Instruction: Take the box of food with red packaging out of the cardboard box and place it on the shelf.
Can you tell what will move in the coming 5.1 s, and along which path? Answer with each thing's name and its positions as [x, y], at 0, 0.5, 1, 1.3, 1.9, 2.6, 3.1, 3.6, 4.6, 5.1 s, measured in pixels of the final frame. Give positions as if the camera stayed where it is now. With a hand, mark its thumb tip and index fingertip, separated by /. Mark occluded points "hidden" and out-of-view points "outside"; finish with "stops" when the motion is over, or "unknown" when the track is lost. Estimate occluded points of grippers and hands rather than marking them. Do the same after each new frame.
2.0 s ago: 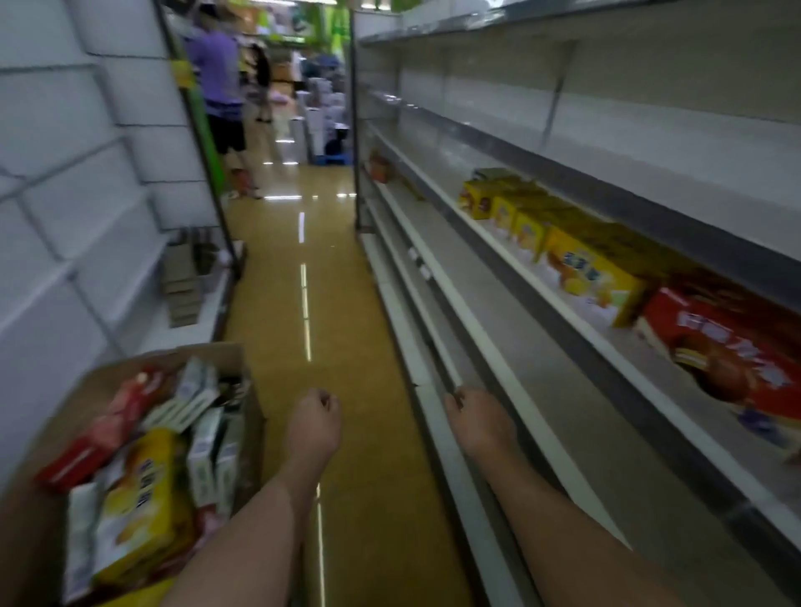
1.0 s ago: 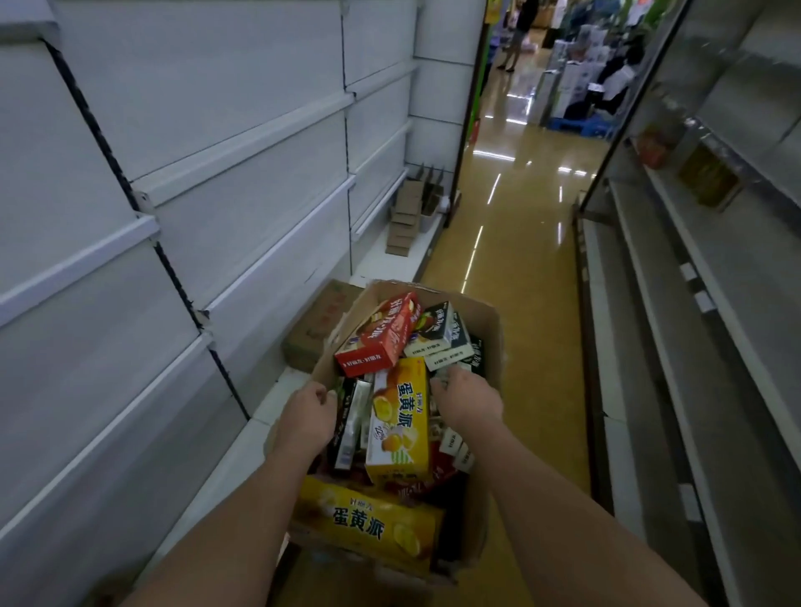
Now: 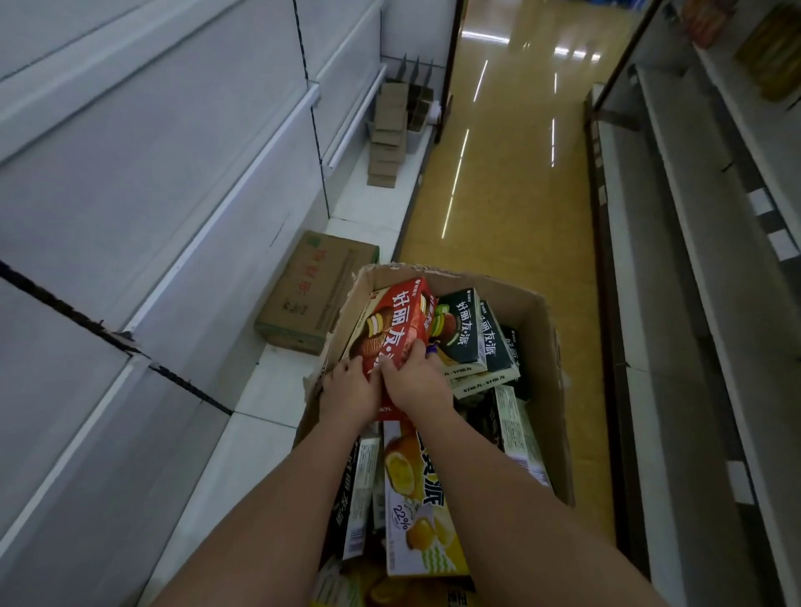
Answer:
red Choco Pie box: [390, 338] [391, 352] [411, 356] [466, 356] [674, 531] outside hidden hidden hidden hidden
left hand: [377, 357]/[359, 356] [370, 352]/[353, 358] [393, 355]/[409, 386] [445, 362]/[466, 397] [623, 422]/[573, 419] outside unknown
right hand: [385, 352]/[420, 338] [398, 355]/[426, 341] [475, 337]/[506, 351] [496, 363]/[554, 381] outside unknown

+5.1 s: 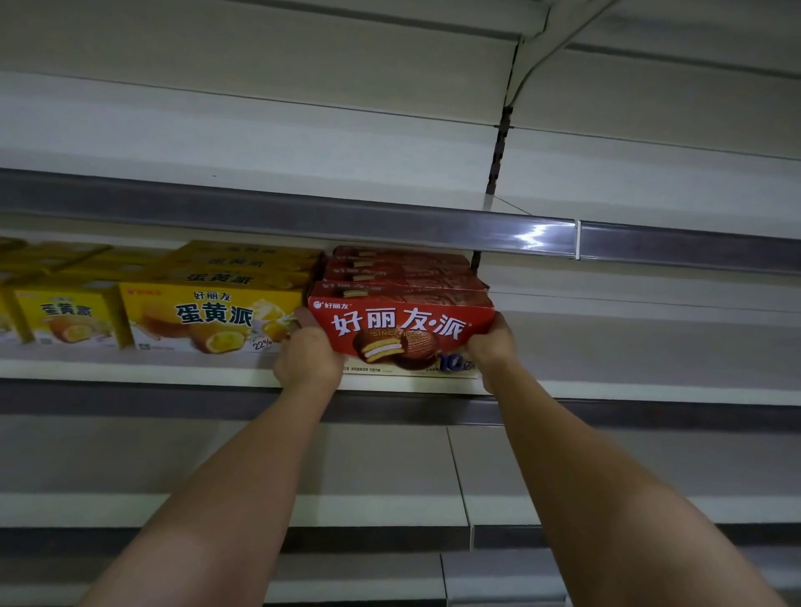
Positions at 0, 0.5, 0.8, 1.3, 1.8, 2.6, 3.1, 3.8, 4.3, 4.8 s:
left hand: [346, 348]/[303, 316] [349, 342]/[316, 321] [347, 337]/[316, 316] [330, 334]/[313, 337] [315, 444]/[280, 442] unknown
right hand: [460, 339]/[471, 316] [452, 334]/[466, 320] [458, 330]/[465, 323] [479, 341]/[486, 357] [479, 360]/[479, 378] unknown

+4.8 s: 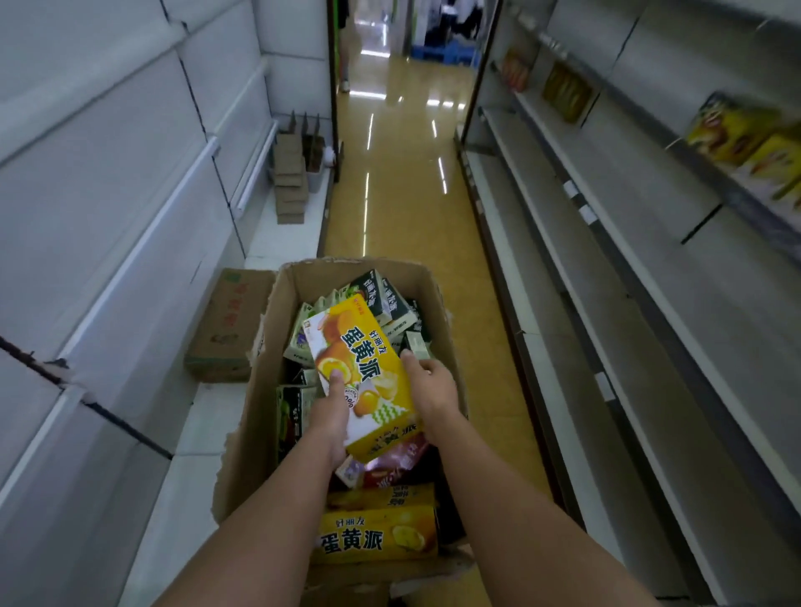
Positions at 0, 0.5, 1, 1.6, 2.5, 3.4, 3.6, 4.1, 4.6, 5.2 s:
yellow egg-yolk pie box: [363, 375] [459, 324] [679, 399] outside outside outside outside outside outside outside
left hand: [332, 361]/[352, 398] [436, 338]/[432, 371] [596, 361]/[580, 352] outside outside outside outside outside outside outside
right hand: [404, 349]/[411, 364] [490, 349]/[545, 360] [753, 461]/[789, 447] outside outside outside outside outside outside outside

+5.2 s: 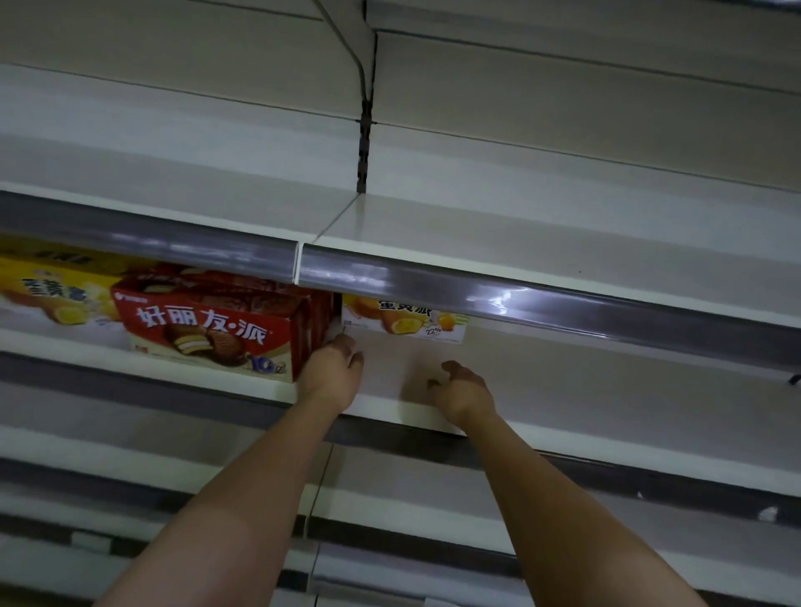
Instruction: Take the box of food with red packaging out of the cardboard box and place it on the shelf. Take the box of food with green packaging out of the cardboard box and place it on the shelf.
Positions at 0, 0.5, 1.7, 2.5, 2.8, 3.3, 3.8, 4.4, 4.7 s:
left hand: [355, 350]/[349, 338] [252, 507]/[236, 495] unknown
right hand: [429, 377]/[442, 364] [377, 449]/[376, 416] unknown

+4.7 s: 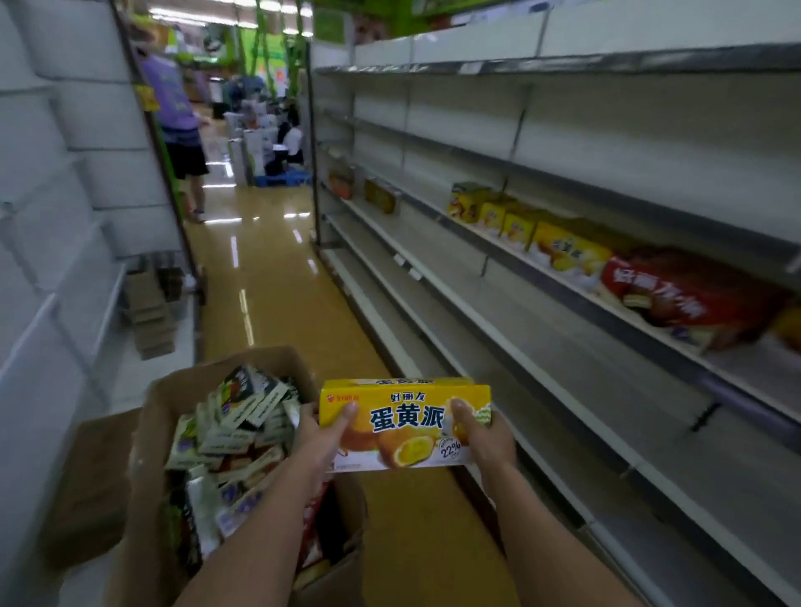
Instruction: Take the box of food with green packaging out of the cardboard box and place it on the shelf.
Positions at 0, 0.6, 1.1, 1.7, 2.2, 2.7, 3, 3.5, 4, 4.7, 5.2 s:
yellow egg-yolk pie box: [404, 424] [674, 483] outside outside outside outside outside outside outside outside hidden
left hand: [353, 401]/[328, 402] [621, 437]/[596, 421] [792, 420]/[723, 391] [771, 380]/[761, 368] [782, 359]/[767, 346] [783, 364]/[747, 337] [800, 358]/[756, 332] [782, 359]/[755, 327] [773, 367]/[772, 359] [584, 400]/[577, 389] [364, 461]/[360, 450]
right hand: [447, 399]/[457, 412] [730, 526]/[743, 518] outside outside outside outside outside outside outside [756, 395]/[748, 408] [478, 415]/[478, 429]

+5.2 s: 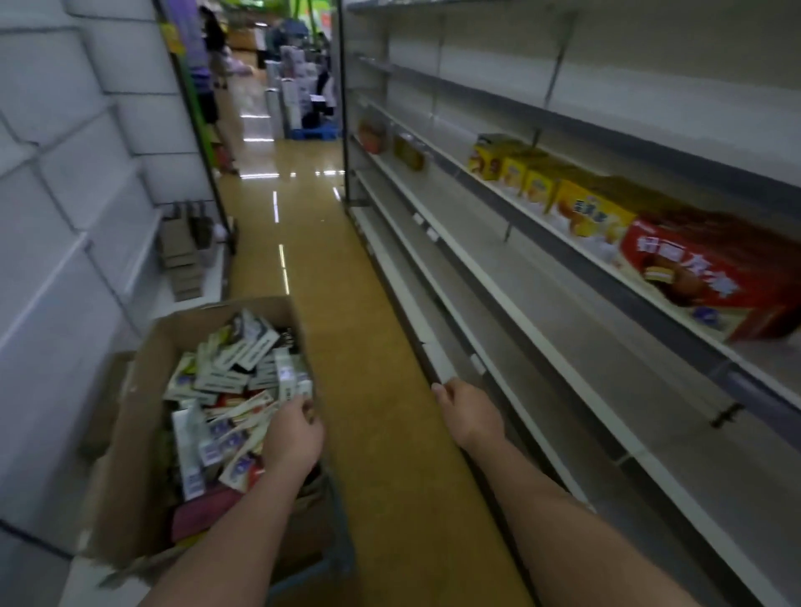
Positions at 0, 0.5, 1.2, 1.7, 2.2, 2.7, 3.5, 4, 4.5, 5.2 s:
green matcha pie box: [285, 373] [285, 373] [272, 366] [271, 371] [265, 371] [273, 379] [256, 329] [305, 341] [375, 359] [748, 596]
green matcha pie box: [303, 379] [303, 379] [303, 379] [303, 379] [279, 425] [285, 436] [239, 376] [304, 373] [380, 370] [595, 468]
left hand: [314, 413]/[314, 402] [187, 425]/[183, 416] [260, 377]/[260, 380] [263, 392]/[275, 394] [262, 391]/[280, 405] [272, 400]/[288, 410] [224, 376]/[224, 383] unknown
right hand: [436, 379]/[439, 395] [271, 383]/[286, 386] [268, 373]/[295, 371] [261, 387]/[289, 373] [265, 375]/[291, 372] [272, 396]/[291, 382] [268, 337]/[290, 337] unknown

